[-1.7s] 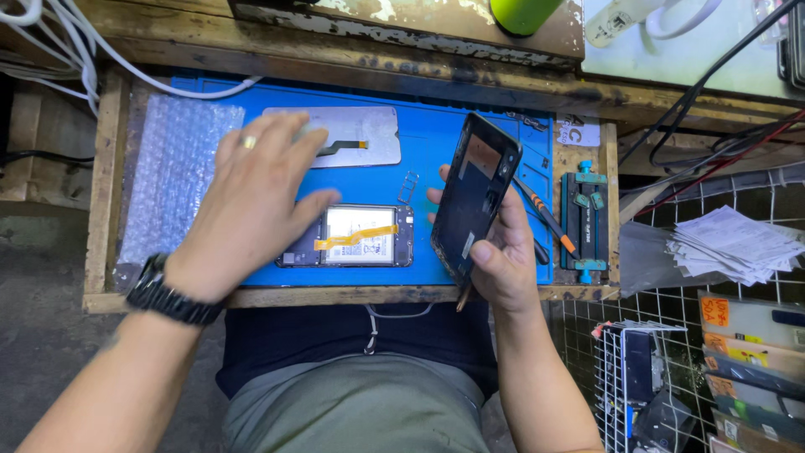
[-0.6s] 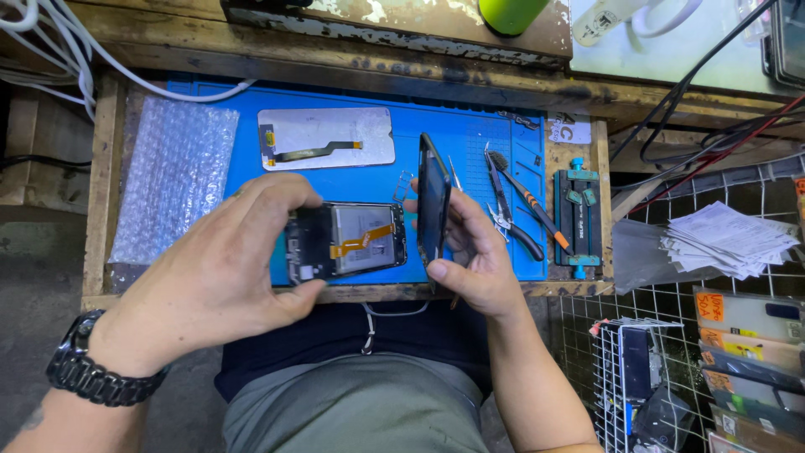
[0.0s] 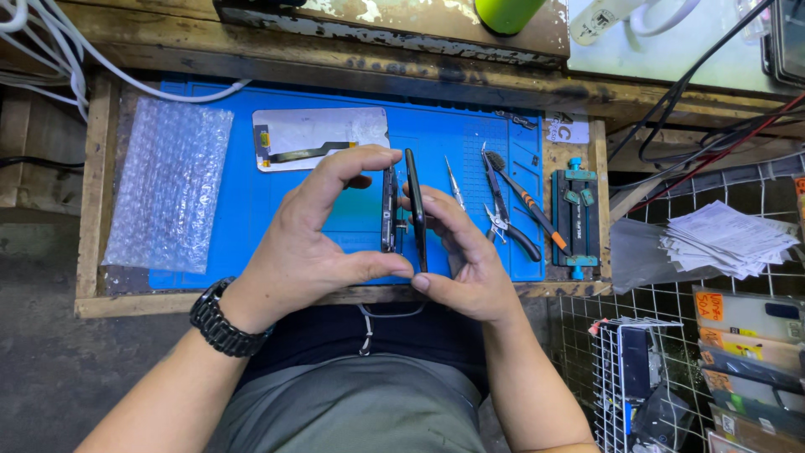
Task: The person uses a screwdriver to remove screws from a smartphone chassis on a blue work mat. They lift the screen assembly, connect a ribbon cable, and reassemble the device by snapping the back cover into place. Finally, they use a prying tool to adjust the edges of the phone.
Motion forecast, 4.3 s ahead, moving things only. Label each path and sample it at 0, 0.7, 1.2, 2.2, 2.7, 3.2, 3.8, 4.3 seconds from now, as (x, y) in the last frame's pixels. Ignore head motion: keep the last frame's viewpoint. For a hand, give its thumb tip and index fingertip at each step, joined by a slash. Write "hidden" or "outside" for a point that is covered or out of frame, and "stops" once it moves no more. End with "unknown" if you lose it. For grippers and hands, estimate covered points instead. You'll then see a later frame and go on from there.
smartphone chassis: (389, 211) (402, 220) (409, 231) (422, 247) (418, 248) (402, 233) (396, 220) (398, 219)
phone back cover: (416, 211) (408, 220) (417, 230) (435, 236) (421, 240) (406, 206) (400, 178) (401, 177)
left hand: (406, 275)/(390, 158) (417, 291)/(404, 160) (434, 295)/(406, 172) (444, 277)/(407, 185) (417, 254)/(412, 236) (399, 217)/(393, 197) (393, 183)/(386, 173) (392, 182)/(381, 174)
right hand: (414, 285)/(422, 201) (400, 288)/(414, 216) (413, 292)/(421, 221) (443, 256)/(446, 231) (445, 247)/(448, 220) (419, 217)/(425, 187) (421, 184)/(420, 167) (419, 180)/(420, 164)

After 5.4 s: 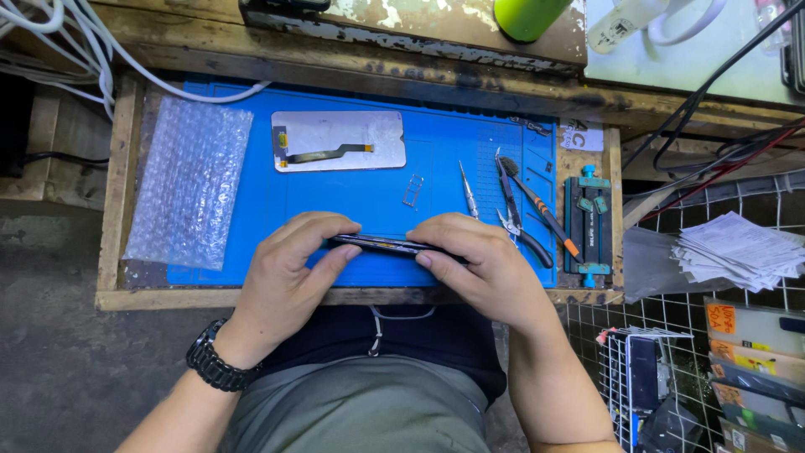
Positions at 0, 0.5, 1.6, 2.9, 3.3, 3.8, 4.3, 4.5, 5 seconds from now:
smartphone chassis: (392, 248) (379, 257) (364, 260) (350, 272) (362, 234) (390, 246) (386, 229) (383, 226) (377, 223)
phone back cover: (392, 243) (379, 252) (364, 255) (349, 265) (364, 228) (393, 242) (387, 225) (384, 222) (378, 219)
left hand: (353, 252)/(352, 228) (362, 261)/(355, 244) (364, 268)/(357, 260) (348, 280)/(334, 263) (351, 230)/(325, 203) (397, 252)/(364, 181) (396, 242)/(354, 188) (395, 240)/(354, 181) (384, 231)/(349, 179)
right hand: (420, 260)/(415, 240) (396, 265)/(394, 244) (382, 267)/(368, 250) (387, 284)/(361, 258) (400, 244)/(378, 219) (410, 260)/(395, 227) (408, 248)/(395, 216) (403, 243)/(392, 213) (395, 240)/(386, 212)

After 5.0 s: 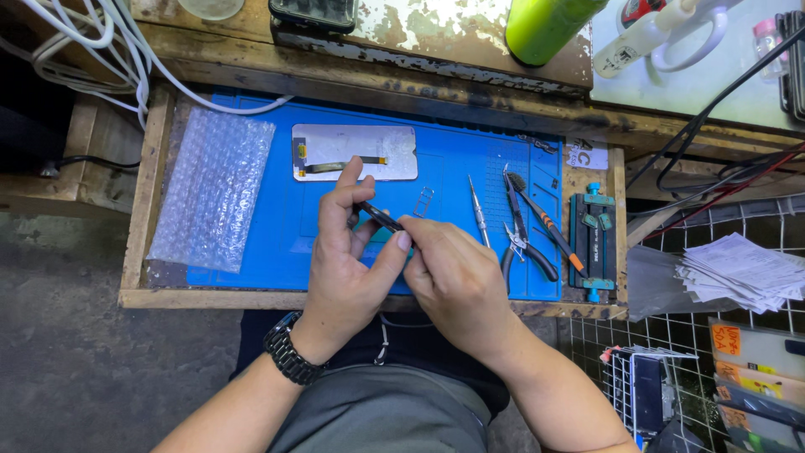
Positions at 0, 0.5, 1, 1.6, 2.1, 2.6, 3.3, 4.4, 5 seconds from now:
smartphone chassis: (398, 230) (390, 239) (394, 247) (409, 253) (410, 236) (419, 229) (413, 232) (416, 263) (423, 290)
phone back cover: (399, 226) (391, 235) (396, 243) (406, 243) (413, 233) (422, 227) (424, 225) (438, 233) (435, 245)
left hand: (403, 239)/(372, 189) (389, 243)/(366, 197) (382, 246)/(380, 212) (394, 247)/(399, 208) (389, 222)/(362, 177) (439, 255)/(367, 152) (435, 243)/(367, 149) (442, 291)/(379, 172) (451, 338)/(394, 211)
right hand: (414, 247)/(408, 220) (407, 250)/(399, 226) (405, 260)/(402, 232) (410, 268)/(413, 237) (442, 275)/(431, 243) (455, 266)/(440, 241) (455, 252)/(446, 222) (470, 244)/(474, 215) (455, 195)/(462, 211)

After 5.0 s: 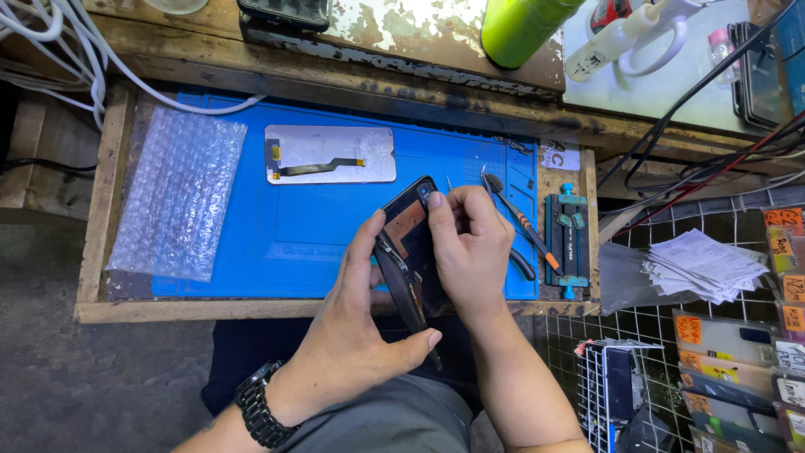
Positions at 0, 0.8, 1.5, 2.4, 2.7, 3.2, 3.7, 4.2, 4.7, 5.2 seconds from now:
smartphone chassis: (405, 292) (380, 270) (391, 271) (412, 311) (417, 319) (389, 307) (396, 292) (401, 271) (401, 262) (422, 274)
phone back cover: (416, 245) (409, 253) (398, 262) (415, 276) (418, 302) (386, 276) (396, 287) (401, 268) (401, 258) (422, 271)
left hand: (433, 340)/(375, 212) (406, 292)/(331, 184) (410, 297)/(345, 185) (389, 290)/(393, 269) (402, 318)/(398, 301) (354, 292)/(352, 280) (369, 298)/(374, 276) (376, 280)/(378, 263) (365, 269)/(354, 254) (391, 283)/(387, 265)
right hand: (436, 196)/(442, 211) (436, 263)/(433, 226) (417, 286)/(401, 249) (432, 298)/(423, 279) (441, 309)/(435, 289) (424, 305)/(415, 272) (432, 291)/(434, 276) (426, 274)/(428, 256) (450, 261)/(450, 249) (459, 276)/(463, 255)

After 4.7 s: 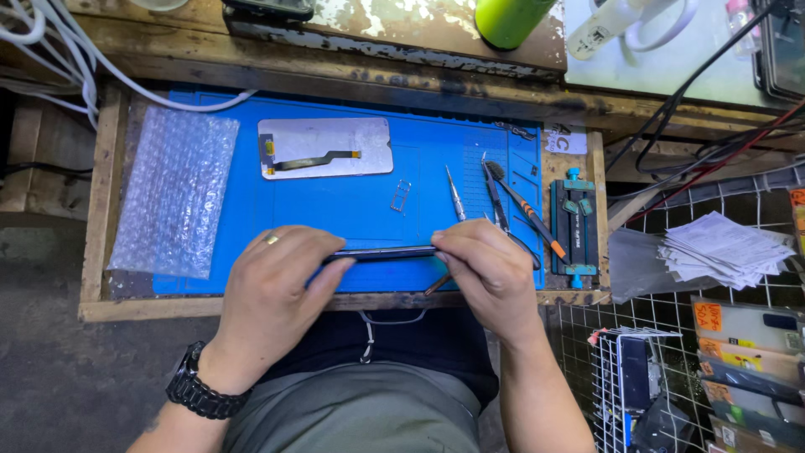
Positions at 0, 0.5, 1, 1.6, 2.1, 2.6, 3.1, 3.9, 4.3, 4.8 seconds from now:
smartphone chassis: (387, 254) (407, 267) (410, 295) (397, 300) (394, 296) (401, 309) (390, 324) stops
phone back cover: (387, 250) (407, 263) (410, 288) (400, 291) (395, 286) (396, 284) (384, 290) (381, 290) (378, 288) (375, 294)
left hand: (349, 263)/(338, 248) (376, 277)/(370, 259) (395, 300)/(396, 280) (394, 303)/(389, 281) (394, 304)/(391, 271) (397, 323)/(400, 296) (413, 335)/(387, 316) (405, 330)/(386, 309) (394, 332)/(378, 305) (397, 336)/(378, 323)
right hand: (439, 251)/(438, 239) (446, 267)/(449, 245) (418, 297)/(423, 269) (415, 294)/(419, 269) (416, 287)/(417, 265) (413, 304)/(411, 281) (396, 326)/(399, 294) (391, 328)/(395, 297) (393, 321)/(391, 292) (388, 331)/(387, 308)

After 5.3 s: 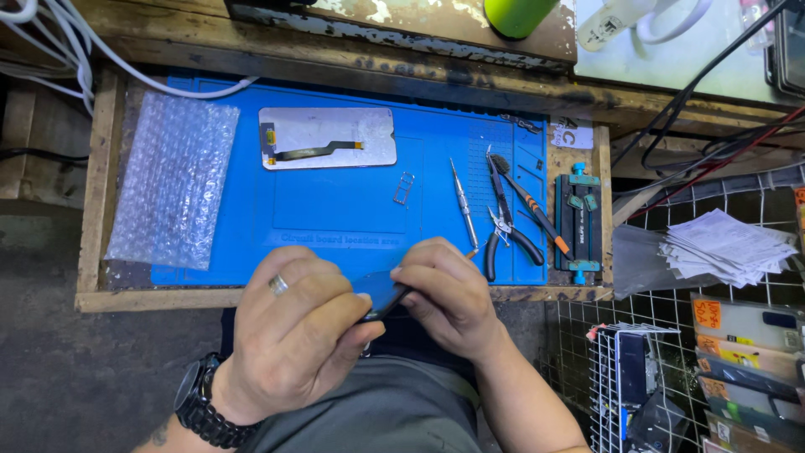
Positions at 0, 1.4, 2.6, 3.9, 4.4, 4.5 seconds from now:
smartphone chassis: (387, 306) (358, 276) (382, 249) (389, 261) stops
phone back cover: (377, 291) (361, 259) (387, 221) stops
left hand: (388, 324)/(363, 301) (301, 248)/(290, 250) (330, 211)/(329, 222) (345, 230)/(344, 233) (353, 238)/(350, 245) (347, 237)/(347, 244)
right hand: (393, 296)/(394, 272) (416, 279)/(421, 268) (443, 233)/(445, 235) (450, 237)/(448, 236) (446, 243)/(441, 225) (442, 244)/(443, 217)

